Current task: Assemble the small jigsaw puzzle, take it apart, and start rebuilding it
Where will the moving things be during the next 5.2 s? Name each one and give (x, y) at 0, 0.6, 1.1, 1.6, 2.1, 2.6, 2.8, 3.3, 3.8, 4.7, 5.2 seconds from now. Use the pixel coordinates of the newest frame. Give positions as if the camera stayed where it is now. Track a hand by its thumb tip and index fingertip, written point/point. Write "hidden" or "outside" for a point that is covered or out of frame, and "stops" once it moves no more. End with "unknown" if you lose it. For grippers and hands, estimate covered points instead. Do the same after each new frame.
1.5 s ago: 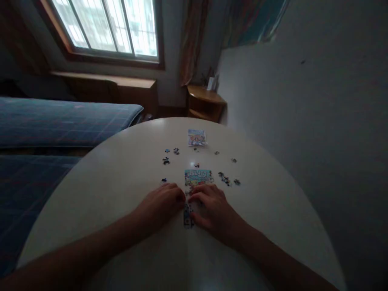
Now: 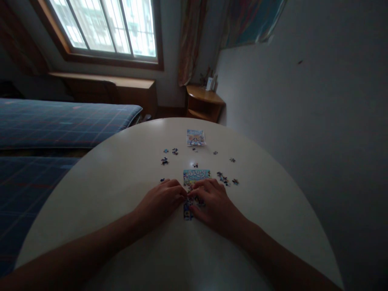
blue and white puzzle piece: (175, 151) (175, 151) (175, 151) (175, 151) (175, 151) (176, 152) (177, 157) (176, 164) stops
dark multicolored puzzle piece: (164, 161) (164, 161) (164, 161) (166, 163) (169, 165) (171, 170) stops
left hand: (182, 197)/(186, 199) (181, 208)/(190, 205) (183, 205)/(189, 205) (171, 172)/(168, 155) (168, 167)/(168, 154) (171, 158)/(175, 147) (175, 166)/(179, 157) (175, 167)/(178, 166) (176, 168)/(178, 170) (189, 180)/(185, 180) (202, 202)/(206, 199)
right hand: (192, 206)/(190, 197) (193, 209)/(188, 202) (191, 218)/(190, 207) (191, 213)/(189, 205) (192, 213)/(190, 206) (191, 213)/(189, 206) (191, 213)/(189, 206) (207, 193)/(204, 188) (210, 190)/(208, 186) (208, 190)/(205, 186) (216, 187)/(215, 190)

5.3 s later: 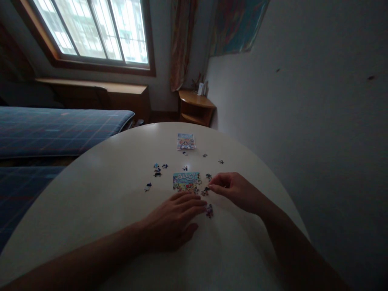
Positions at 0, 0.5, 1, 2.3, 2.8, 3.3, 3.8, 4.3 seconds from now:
dark corner puzzle piece: (207, 188) (212, 214) (206, 215) (205, 214) (206, 221) stops
left hand: (194, 225)/(209, 212) (190, 235)/(209, 211) (185, 234)/(207, 211) (191, 241)/(208, 213) (188, 239)/(208, 217) (190, 243)/(209, 223) (183, 217)/(196, 208) (184, 217)/(196, 208)
right hand: (209, 187)/(208, 189) (217, 213)/(216, 214) (211, 214)/(211, 217) (211, 214)/(212, 213) (218, 182)/(217, 183) (206, 193)/(203, 192) (205, 196)/(204, 195) (204, 196)/(201, 192)

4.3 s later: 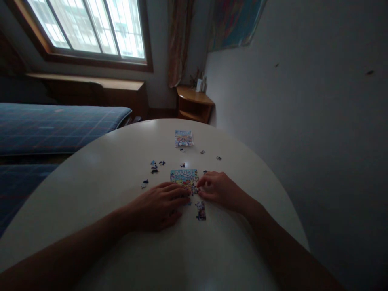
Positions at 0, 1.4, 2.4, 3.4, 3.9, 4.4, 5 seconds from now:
greenish puzzle piece: (202, 152) (202, 152) (202, 152) (199, 173) (195, 180) stops
left hand: (180, 213)/(192, 204) (181, 217)/(198, 200) (191, 215)/(200, 196) (188, 207)/(196, 186) (187, 207)/(197, 185) (186, 210)/(198, 187) (186, 213)/(197, 188)
right hand: (200, 192)/(198, 189) (219, 174)/(217, 173) (210, 161)/(209, 159) (201, 172)/(200, 171) (197, 183)/(194, 180) (197, 182)/(195, 182) (200, 184)/(199, 182)

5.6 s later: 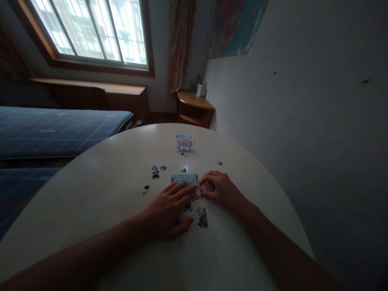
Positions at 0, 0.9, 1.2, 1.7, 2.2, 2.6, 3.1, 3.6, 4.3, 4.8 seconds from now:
dark patterned puzzle piece: (207, 178) (207, 178) (207, 178) (207, 178) (204, 179) (203, 180) (203, 182) (205, 183) (199, 190) (198, 190)
right hand: (201, 189)/(200, 186) (201, 190)/(200, 187) (201, 189)/(199, 186) (212, 179)/(212, 177) (205, 181)/(205, 178) (206, 182)/(202, 178) (205, 183)/(203, 181) (206, 186)/(203, 182) (200, 191)/(198, 190) (199, 192)/(198, 191)

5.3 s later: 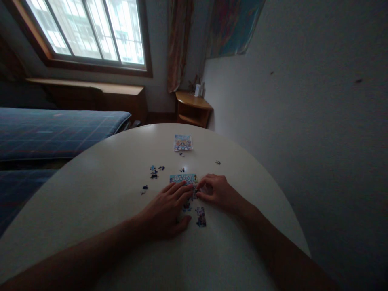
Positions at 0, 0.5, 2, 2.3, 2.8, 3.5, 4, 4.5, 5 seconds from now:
left hand: (186, 217)/(197, 193) (185, 217)/(195, 195) (185, 216)/(195, 196) (185, 216)/(196, 194) (185, 217)/(199, 198) (184, 217)/(198, 197) (184, 213)/(195, 194) (161, 180)/(162, 177) (143, 191)/(141, 189)
right hand: (198, 195)/(197, 190) (198, 195)/(199, 190) (201, 186)/(196, 185) (202, 188)/(196, 186) (201, 189)/(196, 187) (197, 190)/(200, 187) (220, 173)/(219, 173) (219, 175)/(217, 175) (222, 185)/(220, 180)

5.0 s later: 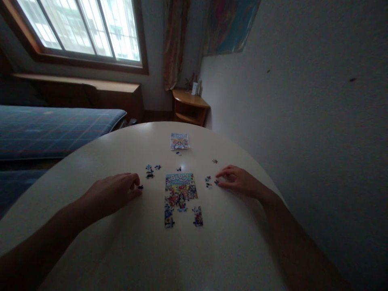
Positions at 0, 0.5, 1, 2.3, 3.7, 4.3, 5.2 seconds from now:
navy puzzle piece: (140, 188) (144, 190) (144, 190) (153, 185) (153, 184) (153, 184) hidden
multicolored puzzle piece: (208, 179) (208, 179) (208, 179) (209, 179) (217, 181) (212, 182) (210, 183)
left hand: (139, 191)/(136, 189) (136, 190)/(137, 192) (137, 189)/(136, 192) (146, 186)/(146, 186) (146, 178)/(147, 178) (145, 179)/(148, 178) (161, 198)/(166, 183)
right hand: (219, 183)/(217, 178) (220, 186)/(217, 183) (218, 190)/(215, 189) (213, 184)/(210, 177) (219, 185)/(219, 181) (215, 186)/(213, 180) (217, 175)/(213, 175)

